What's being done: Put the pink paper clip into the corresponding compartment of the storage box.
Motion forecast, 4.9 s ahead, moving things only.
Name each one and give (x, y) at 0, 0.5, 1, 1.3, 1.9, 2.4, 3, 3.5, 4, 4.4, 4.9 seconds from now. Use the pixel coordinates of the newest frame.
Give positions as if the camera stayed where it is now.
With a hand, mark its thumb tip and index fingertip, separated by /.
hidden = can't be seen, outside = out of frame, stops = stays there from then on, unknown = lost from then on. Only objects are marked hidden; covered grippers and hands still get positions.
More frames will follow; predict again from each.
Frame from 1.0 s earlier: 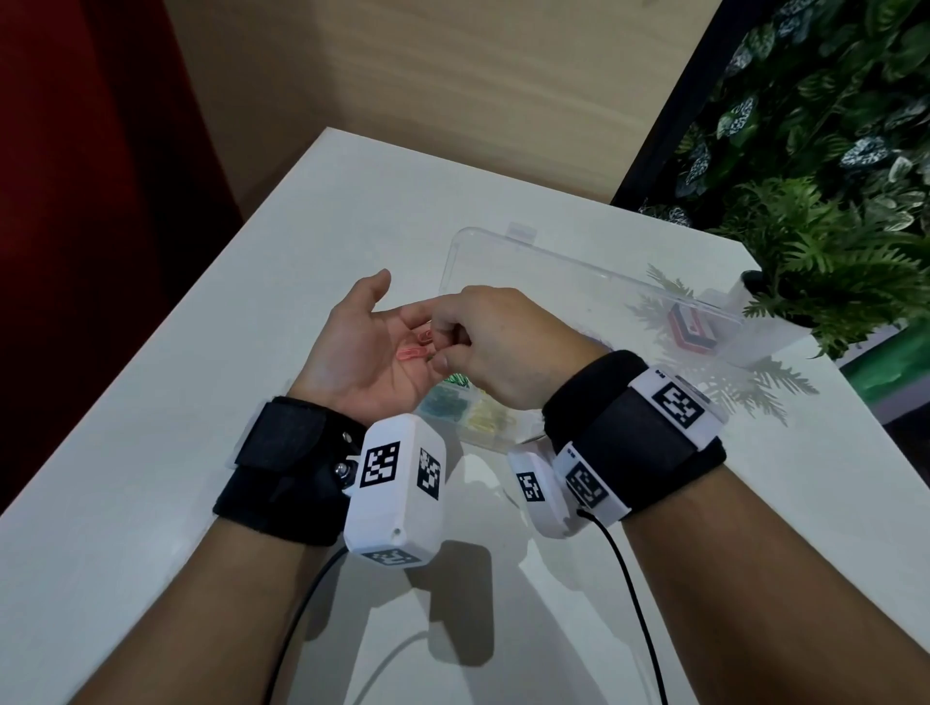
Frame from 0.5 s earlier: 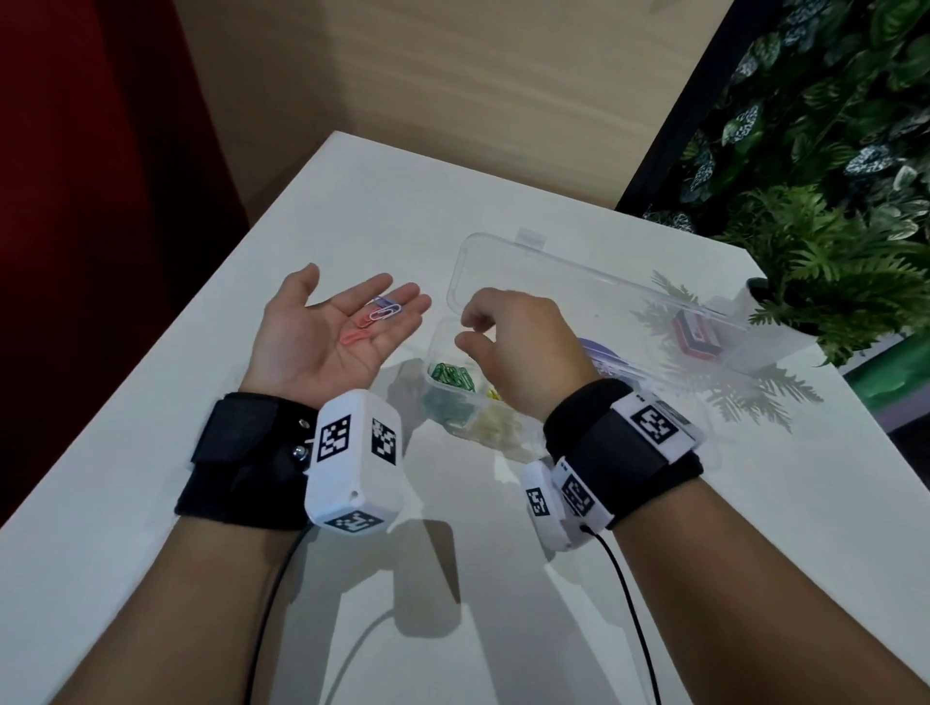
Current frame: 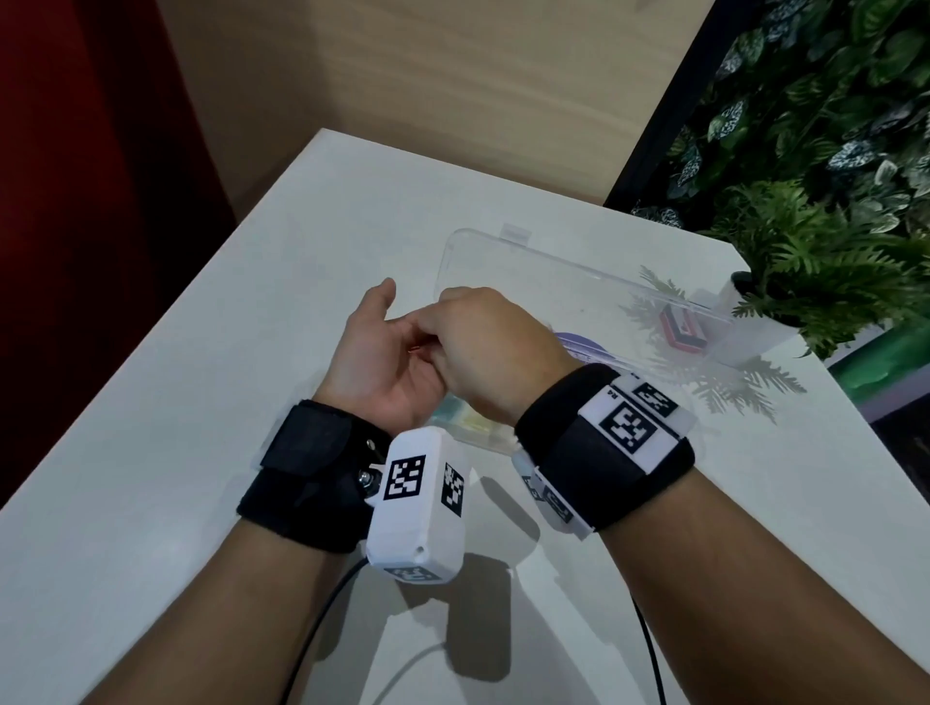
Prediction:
pink paper clips: (415, 344) (493, 361) (543, 330) (576, 310) hidden hidden hidden hidden hidden hidden hidden
white paper clip: hidden hidden hidden (533, 387) (575, 393) hidden hidden hidden hidden hidden hidden
blue paper clip: hidden hidden hidden (539, 372) (576, 380) hidden hidden hidden hidden hidden hidden
clear plastic storage box lid: (593, 301) (593, 301) (593, 301) (593, 301) (593, 301) (593, 301) (593, 301) (593, 301) (588, 307) (597, 359) (580, 399)
left hand: (398, 282)/(473, 307) (446, 290)/(527, 324) (465, 300)/(553, 337) (488, 307)/(554, 352) (544, 326)/(595, 357) (571, 405)/(594, 369) (546, 338)/(567, 354) (510, 316)/(526, 319) (482, 208)/(445, 174) (493, 265)/(460, 290) (465, 375)/(472, 343)
right hand: (425, 342)/(402, 339) (510, 345)/(501, 342) (510, 370)/(509, 368) (574, 319)/(589, 312) (677, 395)/(662, 389) (568, 380)/(567, 381) (554, 395)/(546, 401) (583, 363)/(587, 365) (690, 315)/(717, 295) (733, 351)/(713, 357) (673, 440)/(676, 445)

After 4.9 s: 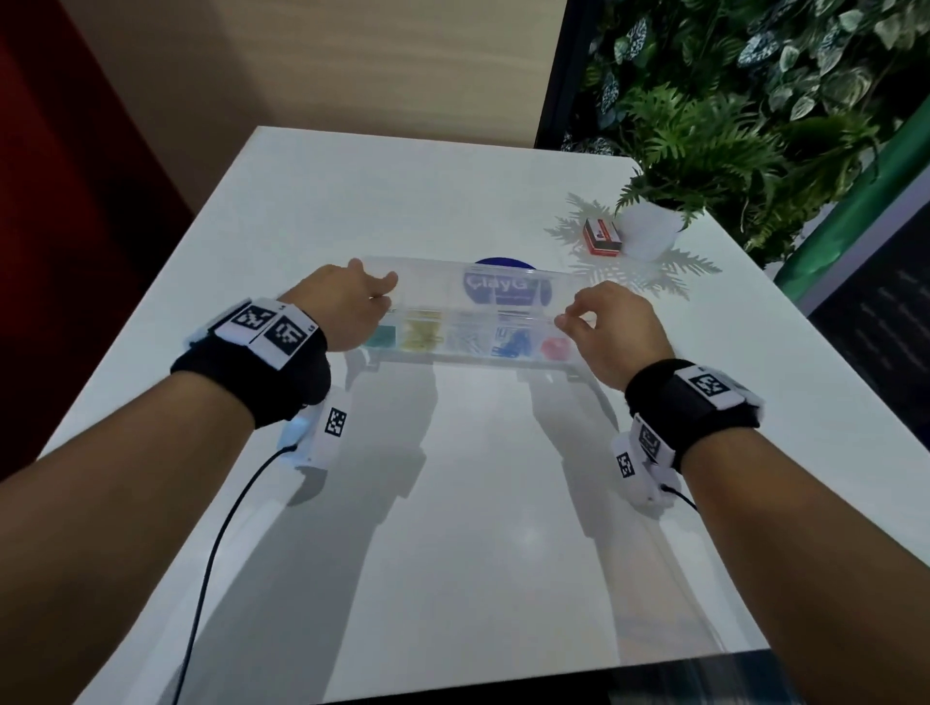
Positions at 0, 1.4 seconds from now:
left hand: (383, 289)/(392, 268) (413, 280)/(409, 249)
right hand: (561, 310)/(570, 317) (555, 287)/(550, 278)

